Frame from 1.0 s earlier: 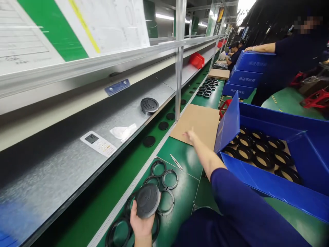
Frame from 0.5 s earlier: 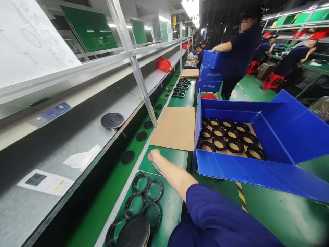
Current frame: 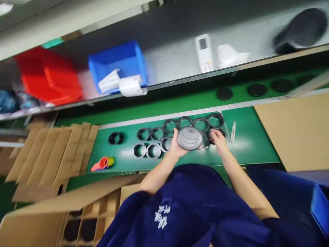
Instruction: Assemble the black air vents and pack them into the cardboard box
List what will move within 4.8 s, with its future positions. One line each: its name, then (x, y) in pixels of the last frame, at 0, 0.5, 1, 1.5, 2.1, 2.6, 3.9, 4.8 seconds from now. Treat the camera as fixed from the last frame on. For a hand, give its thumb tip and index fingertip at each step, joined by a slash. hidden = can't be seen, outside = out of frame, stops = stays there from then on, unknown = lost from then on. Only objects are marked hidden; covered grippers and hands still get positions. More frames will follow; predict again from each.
black louvered vent cover: (190, 139) (166, 144) (167, 142) (186, 140) (208, 116) (218, 114) stops
black louvered vent cover: (224, 94) (224, 94) (224, 94) (224, 94) (224, 94) (224, 94) (191, 131) (214, 133)
left hand: (176, 127)/(191, 126) (157, 139)/(168, 134) (159, 134)/(173, 131) (176, 130)/(190, 129) (181, 127)/(187, 127) (179, 137)/(182, 137) (176, 120)/(192, 119) (191, 129)/(198, 133)
right hand: (209, 129)/(206, 129) (170, 140)/(167, 140) (182, 130)/(176, 134) (207, 134)/(196, 129) (197, 124)/(207, 111) (209, 114)/(214, 106) (198, 121)/(190, 125) (202, 138)/(215, 126)

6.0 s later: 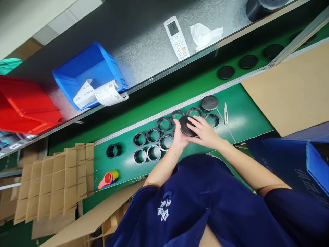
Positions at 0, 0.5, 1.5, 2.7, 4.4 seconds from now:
black louvered vent cover: (189, 126) (210, 120) (214, 119) stops
black louvered vent cover: (226, 72) (226, 72) hidden (180, 125) (195, 113)
black louvered vent cover: (248, 62) (248, 62) (248, 62) (248, 62) (224, 69)
left hand: (176, 121)/(193, 119) (180, 128)/(186, 129) (179, 124)/(180, 123) (163, 120)/(182, 116) (178, 127)/(178, 125)
right hand: (190, 138)/(187, 124) (204, 125)/(212, 113) unknown

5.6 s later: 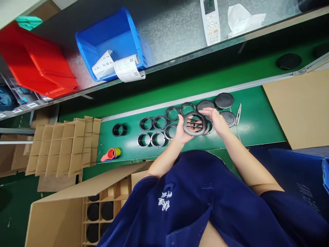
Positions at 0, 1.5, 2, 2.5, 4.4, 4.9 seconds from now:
black louvered vent cover: (206, 106) (206, 106) (206, 106) (206, 106) (206, 106) (167, 163)
black louvered vent cover: (195, 123) (206, 130) (179, 156) (146, 189) hidden hidden
black plastic vent ring: (206, 109) (206, 109) (206, 109) (206, 109) (206, 109) (168, 165)
black plastic vent ring: (207, 126) (209, 131) (183, 153) (155, 177) hidden hidden
left hand: (179, 114)/(198, 115) (207, 139)/(208, 135) unknown

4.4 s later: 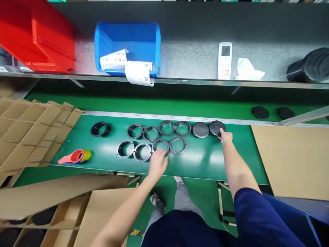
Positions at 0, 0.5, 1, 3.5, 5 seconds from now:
black louvered vent cover: hidden hidden (88, 226) hidden outside
black louvered vent cover: (200, 130) (141, 190) outside hidden outside
black louvered vent cover: (260, 112) hidden hidden hidden (197, 152)
black plastic vent ring: (200, 132) (141, 194) outside hidden hidden
black plastic vent ring: (183, 128) (183, 128) (183, 128) (203, 134) (211, 141)

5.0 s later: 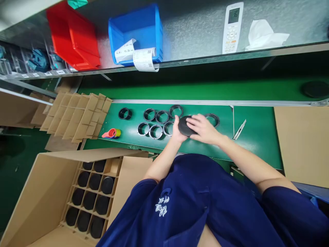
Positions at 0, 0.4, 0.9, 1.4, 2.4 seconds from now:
black louvered vent cover: (187, 126) (206, 120) (208, 117) (184, 133) (119, 165)
black plastic vent ring: (211, 121) (203, 125) (194, 130) (186, 135) hidden
left hand: (177, 116)/(192, 117) (179, 123)/(187, 126) (175, 135)/(182, 137) (181, 141)/(178, 135) (123, 163)/(116, 160)
right hand: (190, 133)/(186, 122) (196, 130)/(203, 114) (201, 116)/(206, 106) (186, 141)/(179, 122) (153, 166)/(158, 163)

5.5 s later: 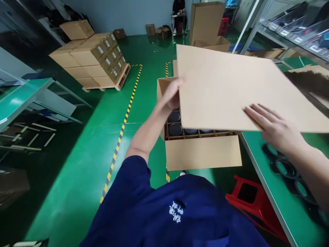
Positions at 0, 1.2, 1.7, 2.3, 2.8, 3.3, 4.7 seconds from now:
flat cardboard sheet: (236, 89) (193, 121) (194, 123) (194, 123) (194, 123) (194, 123) hidden
cardboard packing box: (200, 134) (198, 121) (198, 119) (191, 128) (188, 133) (189, 118) (187, 129)
left hand: (182, 75)/(192, 81) (155, 120)/(154, 120) (151, 121)/(150, 124) (170, 127)/(167, 119) (157, 141)/(159, 139) (166, 125)/(156, 120) (174, 116)/(173, 113)
right hand: (257, 126)/(246, 108) (194, 136)/(191, 127) (238, 110)/(242, 112) unknown

